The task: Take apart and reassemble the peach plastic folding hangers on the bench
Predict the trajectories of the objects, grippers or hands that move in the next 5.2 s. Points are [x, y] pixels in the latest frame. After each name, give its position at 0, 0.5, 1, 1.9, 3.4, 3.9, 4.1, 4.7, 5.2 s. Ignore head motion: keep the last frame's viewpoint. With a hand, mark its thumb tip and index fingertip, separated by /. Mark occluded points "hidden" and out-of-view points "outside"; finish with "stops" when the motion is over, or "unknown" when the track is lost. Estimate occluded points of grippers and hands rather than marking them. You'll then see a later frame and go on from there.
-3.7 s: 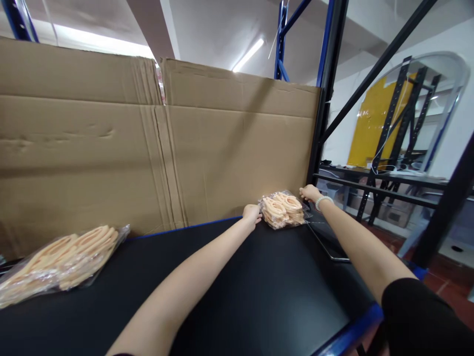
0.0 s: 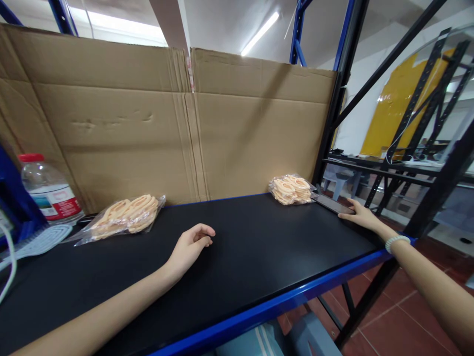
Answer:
dark smartphone: [333, 206] [331, 204] [328, 204] [313, 203] stops
clear plastic hanger bag: [122, 215] [122, 215] [122, 215] [122, 215] [122, 222] [123, 221] [124, 221] [152, 215] [207, 235]
peach folding hanger with hook: hidden hidden hidden hidden hidden hidden hidden [142, 205] [199, 223]
peach folding hanger: hidden hidden hidden hidden hidden hidden hidden [164, 199] [218, 218]
left hand: [211, 239]/[213, 235] [209, 240]/[214, 235] [210, 239]/[213, 235] [134, 198]/[136, 191] [113, 207]/[113, 209] [112, 207]/[112, 209] [113, 206]/[111, 207] [146, 206]/[136, 197] [203, 228]/[190, 212]
right hand: [337, 213]/[345, 199] [323, 204]/[325, 194] unknown

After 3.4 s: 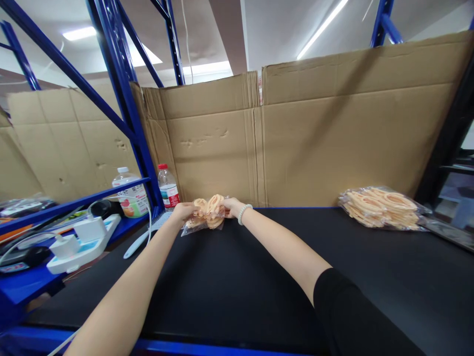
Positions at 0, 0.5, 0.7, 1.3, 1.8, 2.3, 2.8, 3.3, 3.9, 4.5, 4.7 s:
clear plastic hanger bag: [205, 213] [206, 212] [206, 212] [227, 212] [276, 240] [279, 241] [281, 243] [288, 241] [287, 244] [289, 247] [291, 248]
peach folding hanger with hook: hidden hidden hidden [220, 202] [263, 225] [264, 229] [266, 231] [270, 233] [268, 227] [265, 226] [262, 228]
peach folding hanger: hidden hidden hidden [235, 199] [283, 225] [285, 228] [287, 231] [292, 230] [292, 228] [292, 225] [289, 224]
left hand: [200, 200]/[200, 201] [200, 200]/[199, 201] [201, 200]/[199, 200] [223, 203]/[215, 194] [269, 232]/[255, 214] [270, 236]/[257, 217] [267, 237]/[261, 222] [278, 254]/[280, 231] [281, 242]/[284, 245] [285, 241]/[288, 242] [291, 241]/[293, 245]

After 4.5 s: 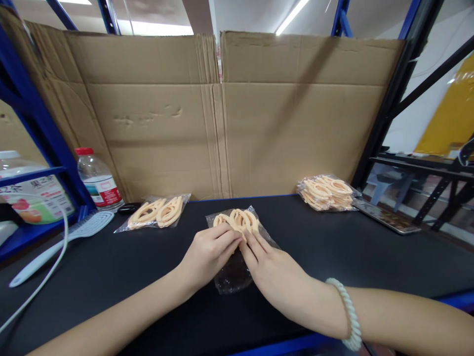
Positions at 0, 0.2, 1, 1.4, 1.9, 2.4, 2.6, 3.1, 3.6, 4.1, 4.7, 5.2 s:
clear plastic hanger bag: [237, 249] [239, 249] [234, 255] [236, 260] [237, 261] [237, 259] [237, 261] [236, 259] [233, 248] [213, 226] [201, 220] [188, 210]
peach folding hanger with hook: [222, 222] [220, 225] [217, 241] [218, 252] [219, 252] [220, 256] [221, 259] [230, 267] [254, 274] [242, 241] [242, 241] [230, 224]
peach folding hanger: hidden hidden hidden hidden hidden hidden hidden [246, 252] [273, 261] [282, 245] [258, 214] [255, 210]
peach folding hanger: [248, 220] [245, 220] [238, 225] [238, 231] [239, 230] [240, 232] [241, 233] [252, 239] [278, 246] [289, 228] [279, 204] [277, 206]
left hand: [239, 239]/[242, 240] [244, 238]/[247, 242] [217, 219]/[218, 216] [214, 225]/[213, 233] [213, 228]/[214, 234] [212, 229]/[213, 235] [211, 230]/[213, 236] [211, 230]/[213, 235] [210, 226]/[210, 231] [191, 199]/[190, 206] [181, 202]/[180, 208] [160, 199]/[164, 199]
right hand: [255, 261]/[240, 239] [233, 260]/[230, 229] [227, 270]/[223, 240] [237, 288]/[221, 238] [236, 286]/[223, 241] [241, 291]/[226, 254] [244, 284]/[230, 258] [259, 276]/[239, 264] [293, 281]/[264, 275] [307, 252]/[284, 248] [259, 220]/[247, 209] [236, 236]/[228, 216]

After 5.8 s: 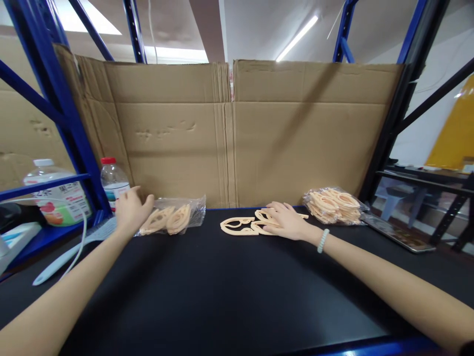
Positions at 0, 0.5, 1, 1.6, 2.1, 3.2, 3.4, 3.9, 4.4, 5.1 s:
peach folding hanger with hook: [238, 226] [233, 225] [226, 215] [223, 217] [220, 240] [256, 255] [250, 247] [255, 246] [257, 254] [245, 282]
peach folding hanger: [267, 226] [257, 227] [247, 215] stops
peach folding hanger: [280, 216] [263, 216] [252, 208] stops
peach hanger arm with clip: hidden hidden hidden hidden hidden hidden hidden [289, 224] [291, 240] [291, 252]
left hand: [157, 194]/[152, 188] [244, 250]/[242, 234] [239, 234]/[234, 219] [230, 227]/[228, 223] [214, 248]/[216, 251] [245, 249]/[246, 234] [242, 242]/[243, 234] [247, 249]/[250, 245] [249, 250]/[256, 245] [254, 256]/[254, 268]
right hand: [264, 228]/[262, 212] [272, 231]/[267, 215] [262, 216]/[260, 208] [271, 238]/[266, 234] [265, 239]/[256, 231] [267, 245]/[270, 254] [269, 239]/[270, 247] [274, 238]/[280, 235] [271, 244]/[278, 246] [271, 252]/[263, 254]

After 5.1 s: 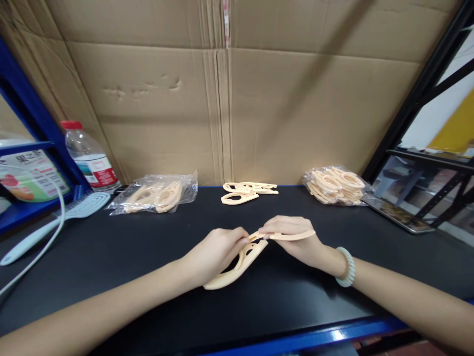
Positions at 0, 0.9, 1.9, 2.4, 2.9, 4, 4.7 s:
peach folding hanger with hook: [238, 263] [233, 281] [238, 237] [242, 237] [231, 218] [236, 225] [238, 239]
peach hanger arm with clip: [290, 235] [302, 295] [288, 217] stops
curved peach hanger arm: hidden hidden hidden [266, 217] [284, 207] [257, 215] [273, 229]
left hand: [248, 238]/[248, 249] [255, 250]/[244, 265] [236, 216]/[243, 211] [248, 226]/[249, 225] [232, 211]/[236, 214] [242, 221]/[242, 211] [238, 225]/[247, 209]
right hand: [268, 234]/[258, 236] [270, 267]/[271, 269] [266, 243]/[255, 234] [256, 249]/[257, 249] [267, 232]/[264, 237] [261, 247]/[251, 244] [264, 217]/[262, 218]

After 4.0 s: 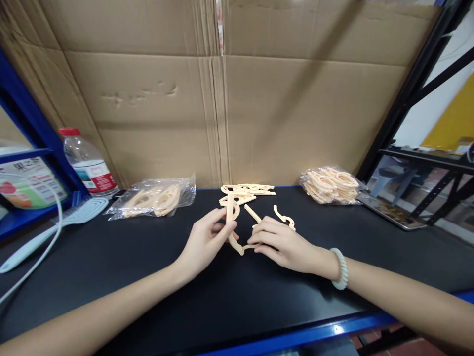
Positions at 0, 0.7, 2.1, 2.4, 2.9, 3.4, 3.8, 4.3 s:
peach folding hanger with hook: [233, 226] [235, 240] [210, 251] [233, 230] [232, 232] [233, 242] [233, 241] [223, 229]
curved peach hanger arm: [253, 216] [269, 230] [255, 219] stops
left hand: [239, 222]/[239, 213] [236, 226]/[244, 210] [220, 204]/[217, 218] [214, 202]/[213, 212] [219, 208]/[216, 207] [251, 250]/[245, 255] [251, 254]/[245, 262] [246, 255]/[244, 260]
right hand: [258, 247]/[248, 245] [260, 218]/[258, 219] [280, 216]/[270, 221] [286, 208]/[270, 207] [259, 243]/[259, 240] [254, 258]/[260, 252] [254, 263]/[258, 260] [254, 257]/[257, 257]

